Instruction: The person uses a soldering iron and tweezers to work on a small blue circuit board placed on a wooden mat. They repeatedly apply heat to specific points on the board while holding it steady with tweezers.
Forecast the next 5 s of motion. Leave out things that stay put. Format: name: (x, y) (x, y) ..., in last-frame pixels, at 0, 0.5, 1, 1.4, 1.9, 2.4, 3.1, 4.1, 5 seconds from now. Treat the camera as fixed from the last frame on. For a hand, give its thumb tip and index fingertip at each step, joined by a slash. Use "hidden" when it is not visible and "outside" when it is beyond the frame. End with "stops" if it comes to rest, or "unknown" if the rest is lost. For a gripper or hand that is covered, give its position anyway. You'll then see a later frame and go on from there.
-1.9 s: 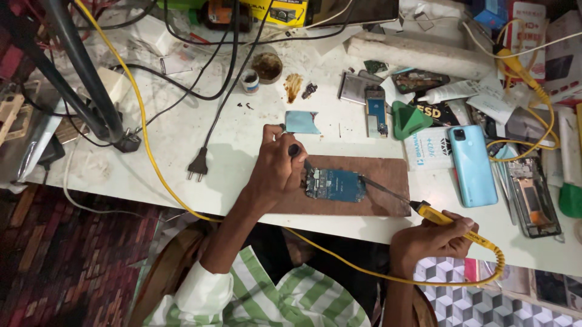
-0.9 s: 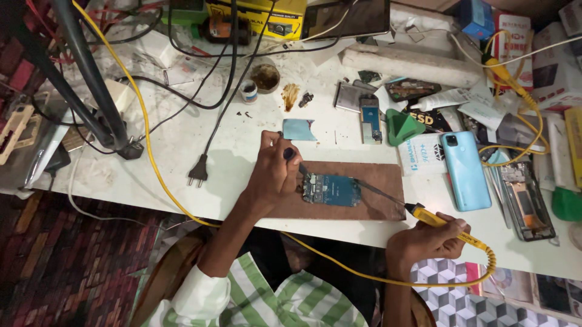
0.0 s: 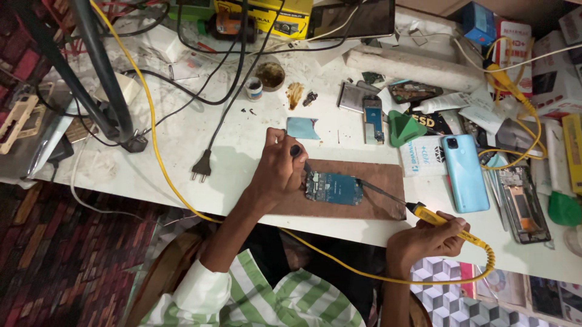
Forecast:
yellow soldering iron: (427, 215) (427, 213) (428, 214) (426, 211) (427, 215) (427, 213) (424, 211) (420, 208) (406, 130)
black tweezers-like tool: (298, 155) (298, 154) (298, 156) (298, 156) (297, 156) (300, 156) (298, 157) (291, 159) (291, 165)
left hand: (305, 153)/(301, 146) (304, 153)/(300, 150) (305, 153)/(299, 149) (306, 154)/(300, 149) (303, 154)/(298, 142) (307, 153)/(300, 152) (303, 154)/(299, 155) (296, 154)/(292, 154) (298, 164)/(298, 151)
right hand: (464, 221)/(438, 223) (463, 219)/(435, 221) (465, 217)/(439, 220) (463, 215)/(436, 220) (465, 221)/(441, 221) (464, 217)/(439, 221) (460, 215)/(434, 217) (455, 212)/(430, 213) (435, 134)/(416, 128)

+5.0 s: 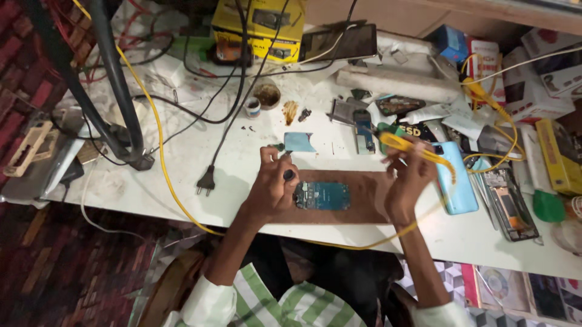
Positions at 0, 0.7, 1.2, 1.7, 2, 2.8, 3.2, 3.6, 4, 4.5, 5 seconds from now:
yellow soldering iron: (394, 142) (341, 116) (341, 123) (343, 124) (380, 122) (422, 222) (422, 221) (427, 225) (425, 223) stops
left hand: (297, 177)/(296, 165) (300, 178)/(293, 179) (299, 176)/(292, 179) (297, 176)/(292, 176) (294, 175)/(291, 170) (290, 172)/(287, 173) (294, 176)/(288, 174) (295, 178)/(288, 176) (297, 173)/(288, 174) (295, 172)/(288, 169) (294, 175)/(289, 175)
right hand: (421, 143)/(403, 139) (349, 120)/(344, 109) (356, 120)/(344, 123) (359, 118)/(348, 123) (402, 122)/(385, 121) (455, 221)/(437, 221) (452, 220)/(435, 222) (458, 225)/(442, 226) (456, 222)/(440, 224) (440, 216)/(436, 224) (453, 221)/(435, 226)

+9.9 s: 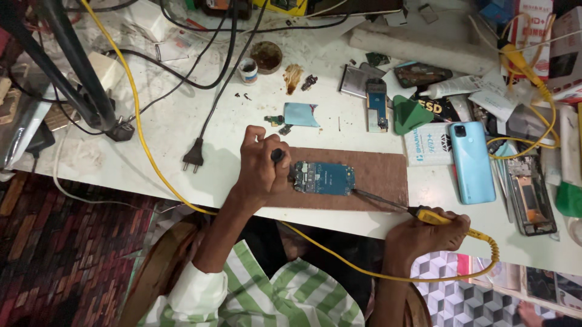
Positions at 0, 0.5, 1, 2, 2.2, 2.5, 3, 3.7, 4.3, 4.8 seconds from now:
yellow soldering iron: (430, 217) (431, 219) (429, 215) (428, 220) (431, 220) (447, 222) (434, 221) (431, 216) stops
right hand: (462, 217)/(448, 221) (464, 220)/(451, 222) (466, 217)/(448, 221) (466, 221)/(446, 223) (466, 222)/(446, 222) (478, 220)/(459, 221) (470, 219)/(453, 222) stops

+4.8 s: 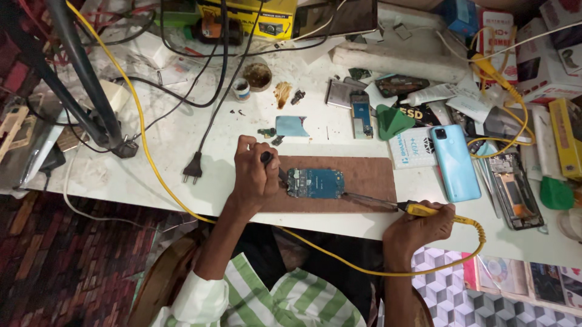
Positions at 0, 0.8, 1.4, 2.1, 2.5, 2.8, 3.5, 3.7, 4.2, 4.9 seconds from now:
yellow soldering iron: (418, 210) (418, 206) (423, 207) (389, 108) (344, 86) (339, 90) (341, 91) (339, 91) (343, 99) (347, 95)
right hand: (453, 206)/(433, 209) (453, 204)/(434, 207) (456, 206)/(437, 206) (412, 111)/(393, 103) (358, 90)/(350, 79) (352, 90)/(341, 88) (358, 88)/(344, 101) (356, 87)/(342, 101) (361, 92)/(351, 96) (364, 87)/(354, 95)

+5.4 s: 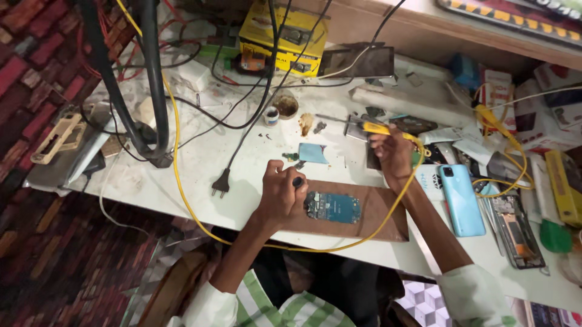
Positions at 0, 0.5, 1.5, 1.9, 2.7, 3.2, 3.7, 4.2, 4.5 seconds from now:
yellow soldering iron: (376, 129) (447, 241) (429, 241) (432, 242) (424, 250) (407, 245) (403, 240) stops
left hand: (305, 182)/(300, 182) (302, 181)/(299, 182) (305, 176)/(302, 175) (305, 179)/(302, 174) (304, 192)/(302, 186) (316, 192)/(307, 182) (318, 190)/(310, 183) (312, 184)/(307, 177) (311, 183)/(306, 176)
right hand: (393, 126)/(381, 132) (475, 236)/(456, 245) (458, 241)/(440, 247) (463, 244)/(446, 251) (457, 250)/(437, 253) (438, 245)/(419, 245) (435, 241)/(413, 244) (436, 238)/(411, 238) (437, 237)/(414, 238)

